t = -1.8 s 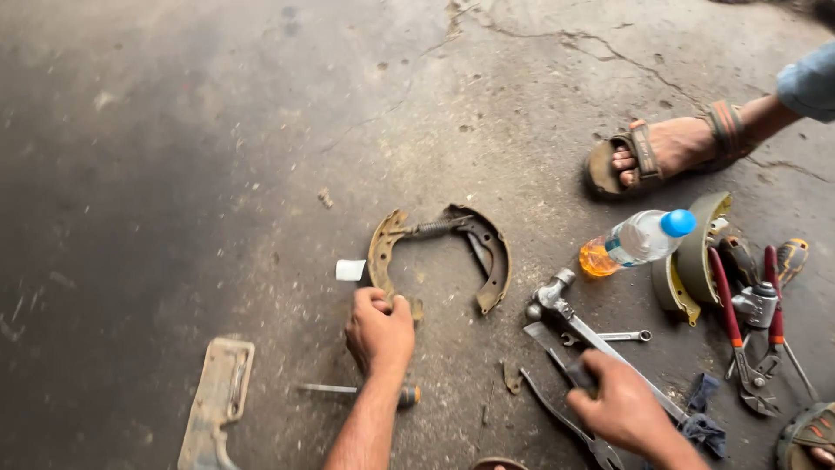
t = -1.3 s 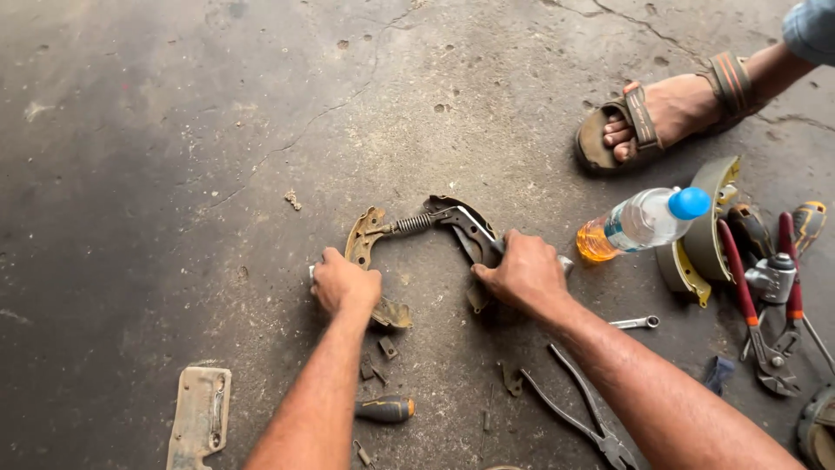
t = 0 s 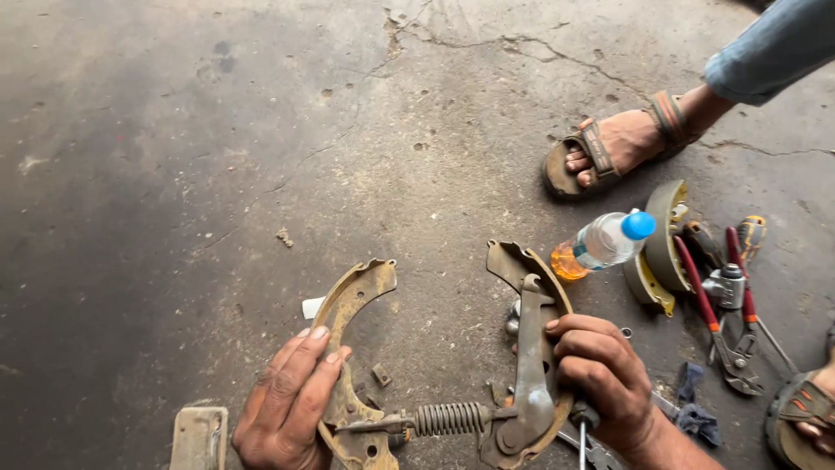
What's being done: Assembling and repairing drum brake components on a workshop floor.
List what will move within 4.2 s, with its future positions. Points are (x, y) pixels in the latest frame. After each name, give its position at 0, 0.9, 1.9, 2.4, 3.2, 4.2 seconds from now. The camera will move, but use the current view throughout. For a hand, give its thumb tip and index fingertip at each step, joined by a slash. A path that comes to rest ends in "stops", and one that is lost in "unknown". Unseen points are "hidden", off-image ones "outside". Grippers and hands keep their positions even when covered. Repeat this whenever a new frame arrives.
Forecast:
rusty brake shoe assembly with spring: (444, 398) (425, 361) (444, 359) (433, 329) (433, 327) (419, 305)
black and yellow flat screwdriver: (583, 424) (512, 312) (510, 311) (499, 285) (511, 277) (559, 396)
left hand: (347, 373)/(337, 355) (381, 390)/(386, 364) (380, 380)/(383, 358) (372, 343)/(376, 324) (372, 362)/(373, 338) (360, 318)/(354, 310)
right hand: (537, 382)/(562, 368) (503, 340)/(512, 344) (493, 321)/(514, 345) (482, 294)/(491, 315) (493, 283)/(494, 300) (562, 410)/(572, 370)

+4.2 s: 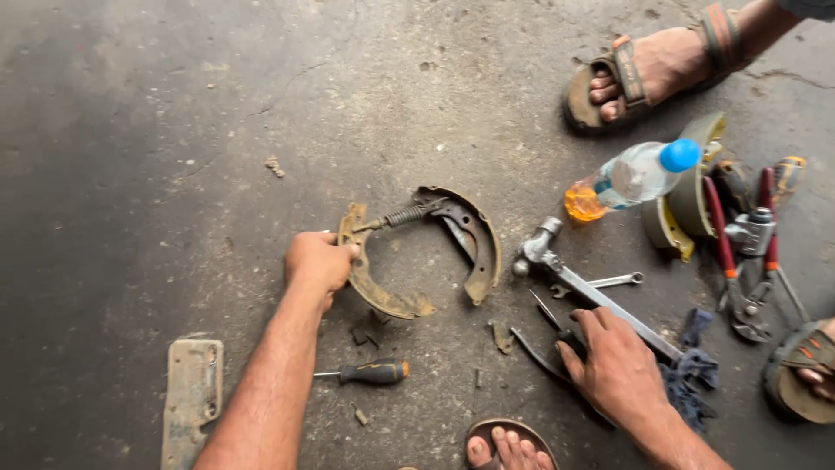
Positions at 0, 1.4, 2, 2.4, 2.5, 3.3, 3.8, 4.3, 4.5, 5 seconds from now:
rusty brake shoe assembly with spring: (420, 235) (418, 231) (418, 231) (418, 231) (418, 231) (418, 231) (418, 231) (422, 228) (445, 227) (427, 219)
black and yellow flat screwdriver: (568, 336) (605, 314) (605, 314) (605, 314) (605, 314) (576, 325) (522, 251) (480, 211) (506, 216) (523, 338)
gray screwdriver with orange cap: (360, 373) (390, 360) (524, 366) (646, 351) (655, 352) (676, 293) stops
small rusty retaining clip: (380, 316) hidden hidden hidden hidden hidden hidden (358, 323) (354, 334) (302, 339)
left hand: (355, 248)/(349, 240) (372, 367)/(377, 344) (500, 401)/(486, 348) (322, 360)/(322, 341) (311, 364)/(310, 346) (379, 325)/(381, 266) (393, 324)/(362, 299) (365, 329)/(354, 320) (355, 351)/(331, 339) (358, 393)/(338, 354)
right hand: (561, 348)/(576, 309) (798, 308)/(807, 310) (536, 391)/(531, 356) (648, 382)/(632, 357) (650, 368)/(631, 351) (581, 342)/(595, 315) (507, 266)/(536, 259) (477, 225)/(509, 202) (500, 226)/(524, 208) (513, 346)/(524, 320)

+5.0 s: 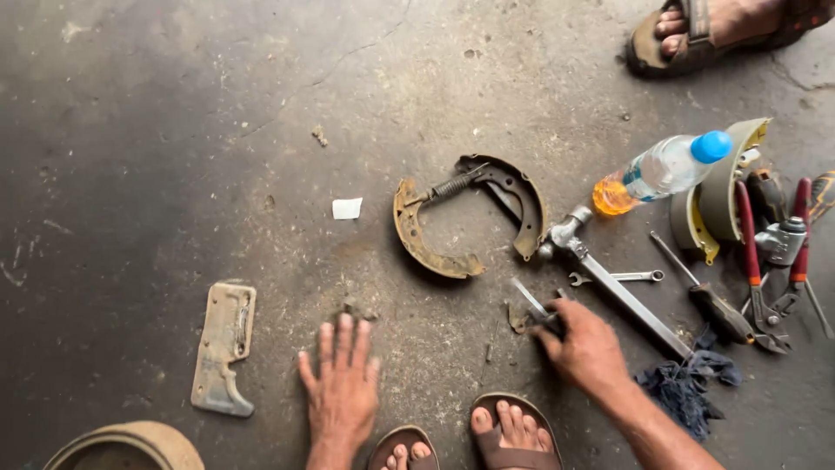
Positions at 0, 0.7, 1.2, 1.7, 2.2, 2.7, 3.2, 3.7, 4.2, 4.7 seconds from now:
rusty brake shoe assembly with spring: (468, 202) (468, 202) (468, 202) (454, 218) (460, 258) (464, 257) (468, 260) (466, 262) (472, 252) (474, 260)
black and yellow flat screwdriver: (548, 317) (473, 333) (520, 255) (566, 233) (591, 246) (527, 257) (508, 246) (496, 241) (491, 213) (484, 220)
left hand: (378, 361)/(363, 322) (456, 347)/(454, 344) (391, 322)/(391, 280) (466, 286)/(469, 264) (436, 283)/(407, 255) (448, 254)/(435, 239) (456, 241)/(447, 202) (462, 247)/(462, 206) (469, 246)/(462, 205) (511, 289)/(494, 241)
right hand: (534, 331)/(546, 308) (473, 346)/(480, 326) (503, 265)/(512, 251) (560, 267)/(575, 226) (567, 275)/(596, 249) (528, 284)/(519, 254) (499, 264)/(497, 242) (486, 271)/(487, 238) (499, 250)/(485, 219) (490, 249)/(485, 223)

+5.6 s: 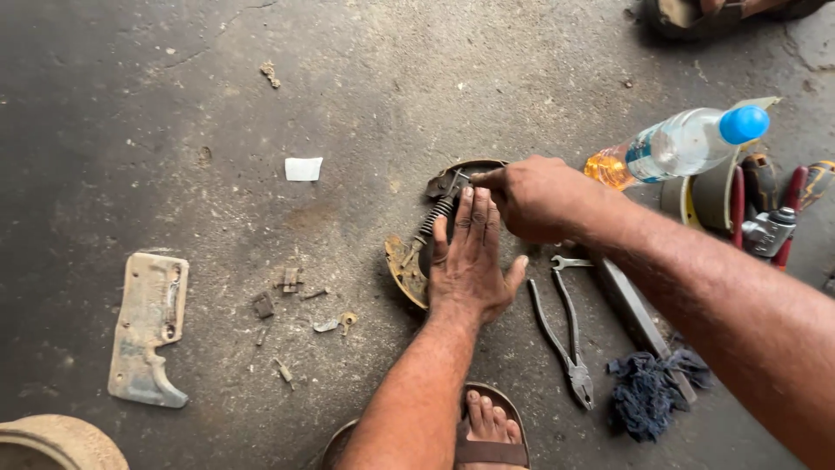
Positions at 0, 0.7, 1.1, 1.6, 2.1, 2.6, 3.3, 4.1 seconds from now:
rusty brake shoe assembly with spring: (457, 225) (460, 234) (474, 246) (468, 232) (427, 253) (417, 232) (412, 237) (404, 238)
black and yellow flat screwdriver: (479, 183) (482, 202) (514, 171) (540, 163) (518, 250) (544, 249) (485, 219) (453, 219)
left hand: (522, 265)/(485, 201) (526, 271)/(490, 202) (521, 269)/(487, 204) (495, 256)/(470, 202) (365, 244)/(358, 218) (473, 294)/(430, 258) (476, 313)/(443, 297) (472, 314)/(440, 300)
right hand: (499, 207)/(473, 184) (487, 218)/(476, 189) (516, 179)/(501, 184) (523, 193)/(544, 164) (510, 269)/(531, 263) (545, 257)/(559, 249) (481, 209)/(493, 201) (465, 231)/(468, 211)

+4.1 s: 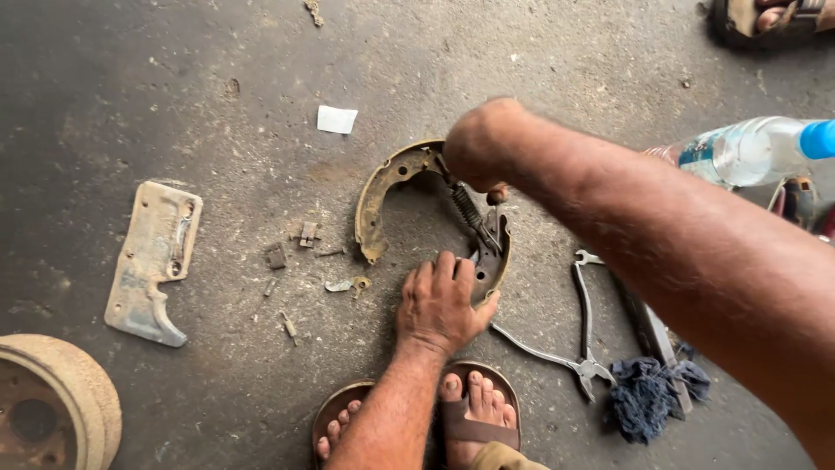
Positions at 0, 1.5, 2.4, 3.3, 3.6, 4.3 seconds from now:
rusty brake shoe assembly with spring: (438, 209) (444, 207) (454, 216) (457, 212) (443, 205) (463, 208)
black and yellow flat screwdriver: (497, 198) hidden hidden hidden hidden (546, 219)
left hand: (495, 298)/(466, 278) (499, 307)/(477, 271) (498, 315)/(481, 275) (495, 318)/(476, 281) (490, 311)/(473, 263) (501, 309)/(480, 274)
right hand: (509, 213)/(513, 193) (503, 205)/(512, 204) (509, 229)/(509, 217) (509, 240)/(525, 245) (480, 259)/(491, 261) (542, 219)/(546, 211)

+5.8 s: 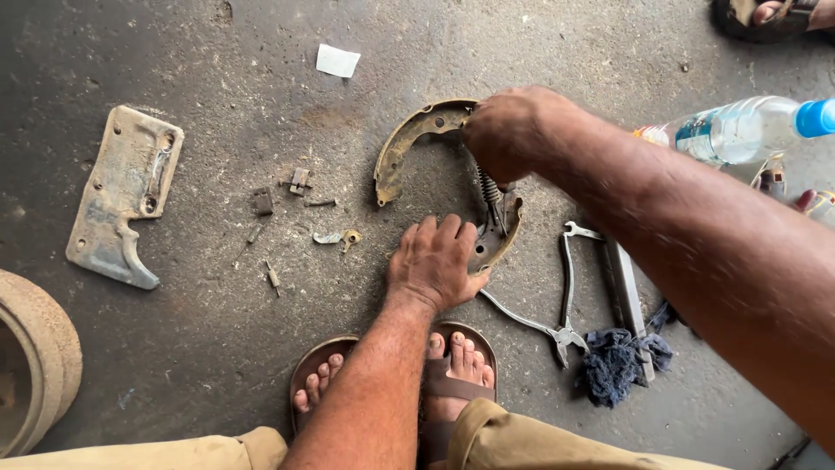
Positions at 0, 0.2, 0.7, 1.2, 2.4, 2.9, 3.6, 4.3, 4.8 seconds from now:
rusty brake shoe assembly with spring: (455, 175) (456, 172) (455, 172) (455, 172) (454, 173) (472, 186) (470, 175) (459, 188) (465, 189)
black and yellow flat screwdriver: (506, 187) (509, 180) (503, 191) (497, 203) (516, 203) (529, 192) (532, 183) (579, 192) (540, 197)
left hand: (484, 277)/(466, 241) (485, 278)/(467, 240) (483, 275)/(467, 238) (480, 273)/(467, 227) (484, 274)/(473, 233) (500, 272)/(490, 153) (473, 248)/(487, 113) (458, 259)/(469, 127) (471, 264)/(478, 125)
right hand: (508, 162)/(511, 166) (502, 182)/(515, 169) (516, 192)/(530, 199) (505, 190)/(519, 185) (536, 93)/(523, 134) (557, 107)/(541, 146) (573, 90)/(553, 131) (666, 108)/(632, 142) (568, 110)/(562, 138)

